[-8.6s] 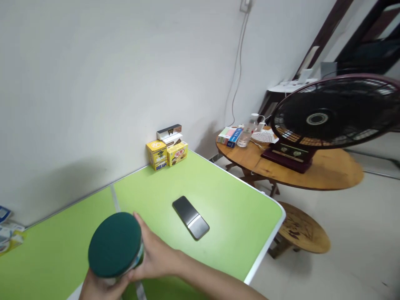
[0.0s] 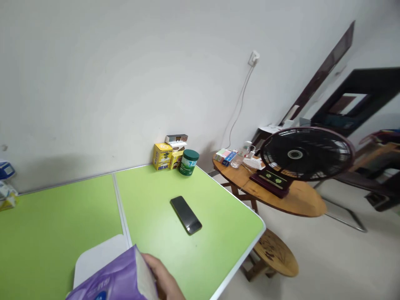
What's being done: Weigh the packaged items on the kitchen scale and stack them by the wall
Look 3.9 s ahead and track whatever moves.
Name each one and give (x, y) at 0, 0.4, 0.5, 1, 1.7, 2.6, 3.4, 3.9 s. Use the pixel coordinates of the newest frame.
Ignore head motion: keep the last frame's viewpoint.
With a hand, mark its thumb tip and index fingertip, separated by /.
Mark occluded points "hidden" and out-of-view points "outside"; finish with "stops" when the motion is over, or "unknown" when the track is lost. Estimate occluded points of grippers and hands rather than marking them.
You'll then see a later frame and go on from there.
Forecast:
purple tissue pack: (119, 281) (158, 257) (160, 263) (167, 202) (149, 160) stops
blue toothpaste box: (6, 170) (6, 170) (6, 170) (6, 170) (6, 170) (6, 170) (6, 170) outside
right hand: outside/(144, 253) (174, 275)/(169, 230) (177, 281)/(171, 232) (185, 211)/(181, 197) (155, 180)/(156, 168) (135, 213)/(124, 213) (13, 216)/(16, 201) unknown

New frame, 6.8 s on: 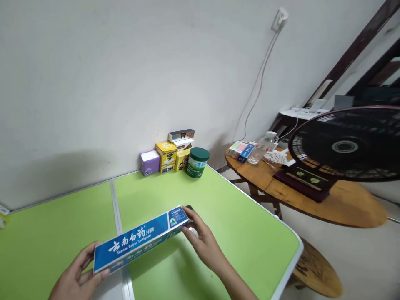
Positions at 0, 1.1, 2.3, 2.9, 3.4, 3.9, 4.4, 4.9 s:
blue toothpaste box: (143, 239) (144, 165) (131, 167) (164, 138) (171, 137) (178, 136) stops
dark silver toothpaste box: (181, 135) (184, 130) (182, 127) (179, 123) (174, 127) stops
left hand: (104, 257)/(97, 244) (129, 171)/(122, 168) (110, 173)/(105, 169) (163, 140)/(160, 138) unknown
right hand: (184, 224)/(180, 207) (173, 132)/(172, 134) (177, 127)/(176, 130) (175, 124)/(173, 130) (165, 127)/(176, 128) (164, 134)/(168, 127) (171, 139)/(174, 130) (175, 139)/(174, 131)

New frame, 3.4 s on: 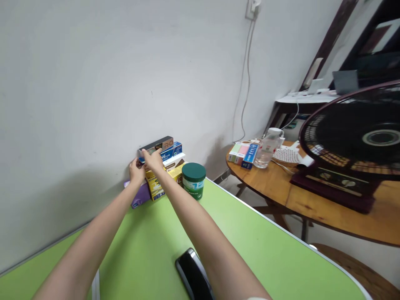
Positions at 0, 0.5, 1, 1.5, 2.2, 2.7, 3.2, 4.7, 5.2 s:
blue toothpaste box: (158, 157) (166, 155) stops
right hand: (144, 150)/(159, 148) (144, 159)/(149, 149) (154, 163)/(157, 150) (159, 162)/(158, 151) (159, 164)/(159, 149) (158, 165)/(160, 150) outside outside outside

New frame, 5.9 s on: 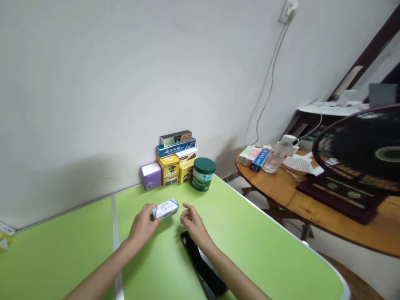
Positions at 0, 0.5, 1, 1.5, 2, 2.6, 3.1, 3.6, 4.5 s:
white and blue soap box: (165, 209) (184, 183) stops
white and yellow soap box: (4, 242) (4, 242) (4, 242) (4, 242) (10, 240) (41, 252) outside (127, 268) (183, 174)
left hand: (158, 219)/(159, 211) (178, 189)/(175, 180) (136, 240)/(143, 228) outside/(4, 255) outside (3, 273)/(11, 255) outside (115, 289)/(118, 271) (182, 184)/(179, 177)
right hand: (180, 218)/(180, 206) (182, 191)/(185, 183) (148, 230)/(146, 223) (40, 280)/(42, 271) (3, 245)/(9, 234) (35, 254)/(37, 245) outside (152, 274)/(146, 250) (184, 194)/(188, 180)

